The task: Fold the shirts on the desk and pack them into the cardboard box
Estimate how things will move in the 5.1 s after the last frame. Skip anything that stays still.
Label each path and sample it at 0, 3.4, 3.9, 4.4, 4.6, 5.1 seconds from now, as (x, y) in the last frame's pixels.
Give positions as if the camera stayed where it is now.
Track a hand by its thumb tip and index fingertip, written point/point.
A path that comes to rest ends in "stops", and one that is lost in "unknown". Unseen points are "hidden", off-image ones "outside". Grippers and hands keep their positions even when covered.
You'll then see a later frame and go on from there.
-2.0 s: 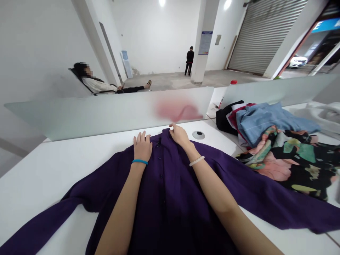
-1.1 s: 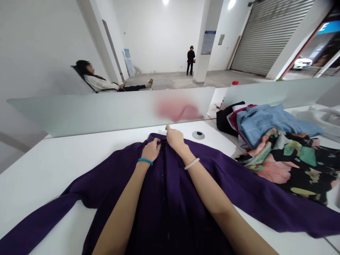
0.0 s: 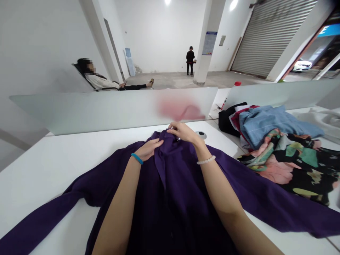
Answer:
purple long-sleeved shirt: (169, 198) (175, 254) (168, 223) (169, 221) (168, 231) (169, 235)
left hand: (166, 141)/(169, 141) outside unknown
right hand: (167, 131)/(168, 132) (160, 133)/(162, 131) (160, 132)/(161, 131) (158, 132)/(160, 130) (158, 132)/(161, 130) (180, 141)/(177, 131)

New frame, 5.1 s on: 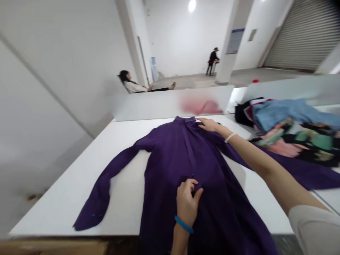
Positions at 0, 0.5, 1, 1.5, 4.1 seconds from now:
left hand: (199, 190)/(198, 186) (193, 189)/(191, 177) (193, 199)/(194, 186) (198, 202)/(194, 183) (145, 143)/(148, 140)
right hand: (200, 126)/(198, 119) (306, 173)/(302, 165) outside (257, 131)/(258, 127) (210, 220)/(199, 219)

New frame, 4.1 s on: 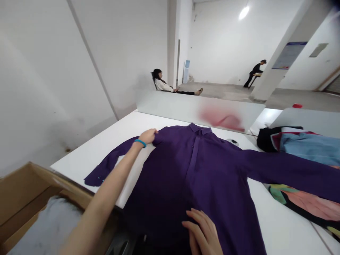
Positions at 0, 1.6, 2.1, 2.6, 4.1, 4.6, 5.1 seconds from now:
purple long-sleeved shirt: (190, 186) (194, 182) (192, 183) (191, 180) hidden (187, 162) (184, 171)
left hand: (154, 136)/(157, 134) (88, 157)/(91, 152) (94, 149)/(88, 150) (157, 114)/(157, 113) unknown

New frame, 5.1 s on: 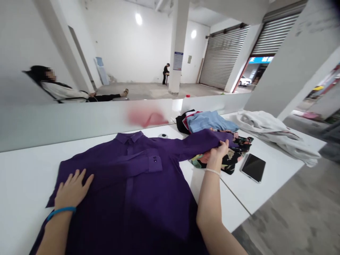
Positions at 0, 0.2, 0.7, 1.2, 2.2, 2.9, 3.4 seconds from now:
purple long-sleeved shirt: (127, 198) (129, 198) (124, 206) (129, 200) (121, 206) (126, 204) (127, 202)
left hand: (92, 177)/(96, 173) (89, 171)/(86, 166) (60, 174)/(79, 166) unknown
right hand: (219, 138)/(224, 134) (209, 128)/(216, 122) (118, 177)/(114, 172) (142, 158)/(144, 150) (142, 157)/(144, 150) stops

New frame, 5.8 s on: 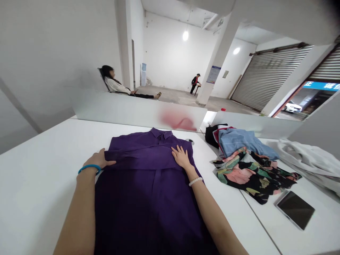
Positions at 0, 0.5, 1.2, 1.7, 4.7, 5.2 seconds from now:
purple long-sleeved shirt: (153, 187) (153, 187) (155, 187) (154, 186) (156, 250) outside
left hand: (116, 160)/(104, 149) (115, 159)/(112, 146) (110, 158)/(104, 158) (115, 141)/(113, 139) unknown

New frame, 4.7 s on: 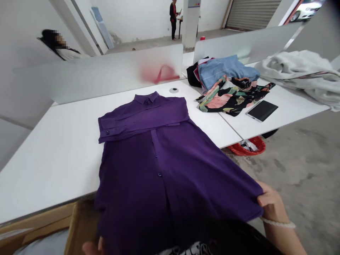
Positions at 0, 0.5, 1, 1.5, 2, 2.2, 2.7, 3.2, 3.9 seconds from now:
purple long-sleeved shirt: (158, 160) (160, 161) (156, 151) (145, 113) (144, 113) (144, 113) (144, 113) (144, 113) (146, 132)
right hand: (256, 202)/(237, 193) (245, 188)/(223, 175) (236, 129)/(215, 130) (164, 117)/(165, 110) stops

